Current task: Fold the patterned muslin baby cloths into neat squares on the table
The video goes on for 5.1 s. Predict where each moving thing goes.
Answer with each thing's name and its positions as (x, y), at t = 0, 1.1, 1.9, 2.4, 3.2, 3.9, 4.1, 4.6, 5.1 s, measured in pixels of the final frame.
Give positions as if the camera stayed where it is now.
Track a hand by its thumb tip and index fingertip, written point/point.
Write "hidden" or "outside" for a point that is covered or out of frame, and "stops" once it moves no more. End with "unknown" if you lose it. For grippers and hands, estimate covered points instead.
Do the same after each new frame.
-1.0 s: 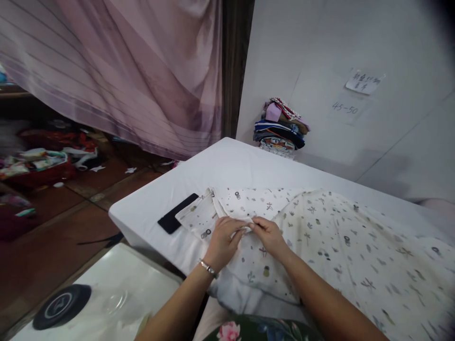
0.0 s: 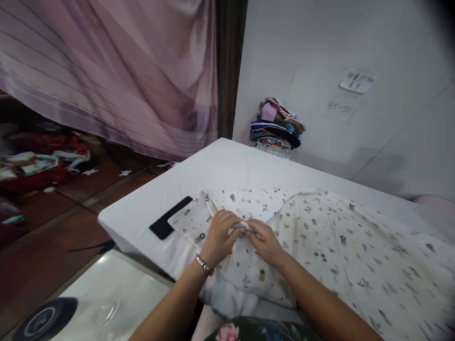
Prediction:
white patterned muslin cloth: (323, 251) (297, 235) (292, 232) (286, 230) (265, 212) (281, 225) (281, 226) (269, 229) (260, 230)
left hand: (242, 228)/(244, 226) (241, 165)/(238, 166) (239, 164)/(237, 164) (238, 148)/(235, 150) (258, 130)/(254, 131) (215, 196)/(215, 195) (195, 205)/(201, 200) (148, 233)/(164, 218) (157, 259)/(178, 246)
right hand: (248, 232)/(240, 227) (277, 190)/(277, 191) (278, 185)/(277, 186) (281, 179)/(277, 176) (259, 145)/(258, 134) (283, 116)/(286, 116) (295, 108)/(296, 107) (280, 106)/(281, 105) (269, 134)/(269, 130)

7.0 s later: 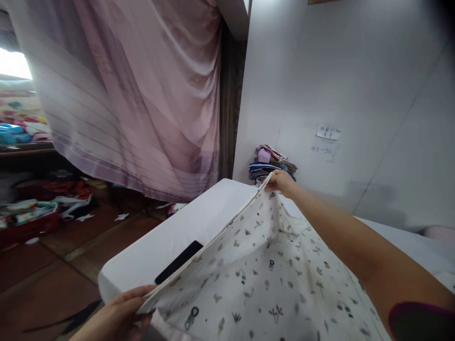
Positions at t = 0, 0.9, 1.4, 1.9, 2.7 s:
white patterned muslin cloth: (274, 275) (293, 263) (295, 227) (257, 250) (249, 246)
left hand: (157, 298)/(161, 292) (222, 289)/(224, 295) (262, 261)/(257, 266) (190, 248)/(187, 254) (183, 260)/(180, 267)
right hand: (267, 182)/(268, 178) (306, 157)/(305, 153) unknown

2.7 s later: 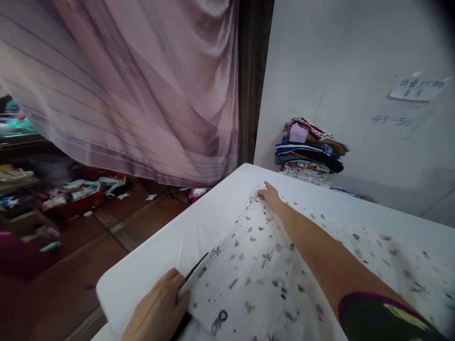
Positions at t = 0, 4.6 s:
white patterned muslin cloth: (284, 270) (436, 328)
left hand: (188, 291)/(185, 301) (353, 279)/(335, 262)
right hand: (260, 191)/(263, 184) outside

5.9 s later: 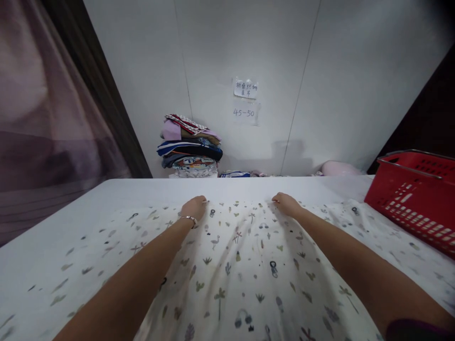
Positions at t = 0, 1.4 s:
white patterned muslin cloth: (238, 265) (219, 271)
left hand: (204, 203)/(206, 203) (172, 209)/(176, 206)
right hand: (275, 203)/(273, 203) (255, 215)/(256, 205)

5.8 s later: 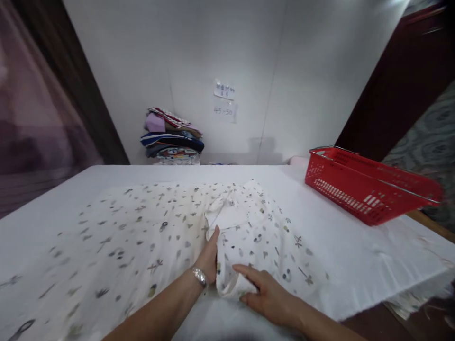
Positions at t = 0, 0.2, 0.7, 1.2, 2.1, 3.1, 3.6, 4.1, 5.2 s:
white patterned muslin cloth: (178, 242) (164, 247) (161, 256) (154, 248) (180, 239) (179, 238) (181, 236) (189, 228) (163, 256)
left hand: (224, 226)/(240, 237) (213, 227)/(226, 229) (204, 218)/(215, 221) (208, 200)/(210, 205) (229, 212)/(232, 204) (228, 211)/(231, 205) (229, 204)/(232, 204) (235, 202)/(237, 200) (246, 242)/(245, 246)
right hand: (245, 302)/(232, 270) (244, 319)/(226, 282) (245, 223)/(250, 213) (236, 212)/(240, 208) (234, 206)/(237, 198) (233, 211)/(231, 201) (232, 209)/(228, 208) (235, 203)/(234, 207) (262, 183)/(265, 186)

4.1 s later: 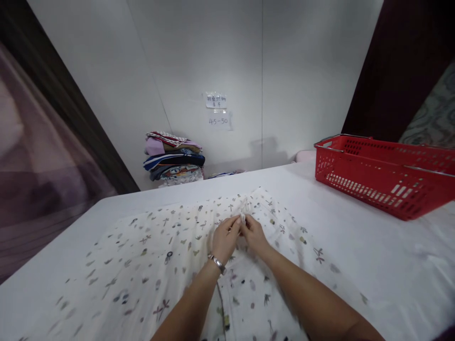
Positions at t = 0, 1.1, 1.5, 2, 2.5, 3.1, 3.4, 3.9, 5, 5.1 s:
white patterned muslin cloth: (192, 260) (164, 302) (165, 302) (168, 295) (170, 291) (168, 297) (165, 299) stops
left hand: (239, 220)/(242, 217) (255, 275)/(256, 277) (274, 294)/(272, 283) (257, 300)/(263, 269) (232, 281)/(242, 262) (259, 260)/(251, 249) (256, 258)/(261, 259) (240, 261)/(241, 263) (243, 266)/(244, 267) (246, 269)/(246, 268)
right hand: (239, 222)/(240, 226) (266, 194)/(270, 197) (261, 200)/(266, 200) (259, 193)/(261, 192) (262, 196)/(262, 189) (244, 199)/(245, 196) (246, 198)/(247, 197) (243, 198)/(244, 196) (252, 192)/(246, 182) (251, 189)/(246, 182)

